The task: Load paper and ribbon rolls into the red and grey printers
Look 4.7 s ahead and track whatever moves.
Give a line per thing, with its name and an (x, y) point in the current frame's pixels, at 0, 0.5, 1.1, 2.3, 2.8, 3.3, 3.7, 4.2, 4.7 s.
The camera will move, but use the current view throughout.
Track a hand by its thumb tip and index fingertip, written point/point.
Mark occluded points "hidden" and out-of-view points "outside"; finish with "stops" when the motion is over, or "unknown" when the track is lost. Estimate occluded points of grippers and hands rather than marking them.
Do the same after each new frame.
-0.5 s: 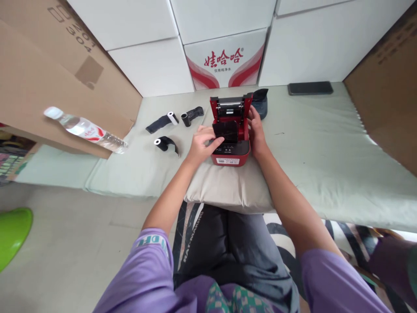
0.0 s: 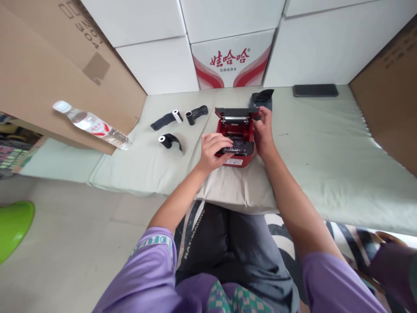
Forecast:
red printer with black lid: (235, 142) (235, 142) (234, 141) (232, 115) (230, 94) stops
small dark grey printer: (262, 101) (262, 101) (262, 101) (262, 101) (262, 101) (258, 101) (257, 108) (230, 138) (232, 136)
black paper roll with loose strip: (235, 144) (236, 143) (232, 145) (230, 105) (228, 78) stops
left hand: (235, 151)/(232, 148) (234, 149)/(233, 145) (212, 134)/(218, 127) (217, 115)/(224, 108) (218, 92)/(222, 92) (216, 115)/(216, 108) (227, 125)/(226, 112) (225, 121)/(232, 118) (216, 148)/(225, 134)
right hand: (254, 122)/(249, 111) (254, 123)/(250, 117) (253, 126)/(249, 125) (227, 137)/(244, 104) (229, 107)/(239, 90) (251, 108)/(263, 102) (250, 118)/(271, 103) (222, 150)/(245, 129) (222, 149)/(249, 123)

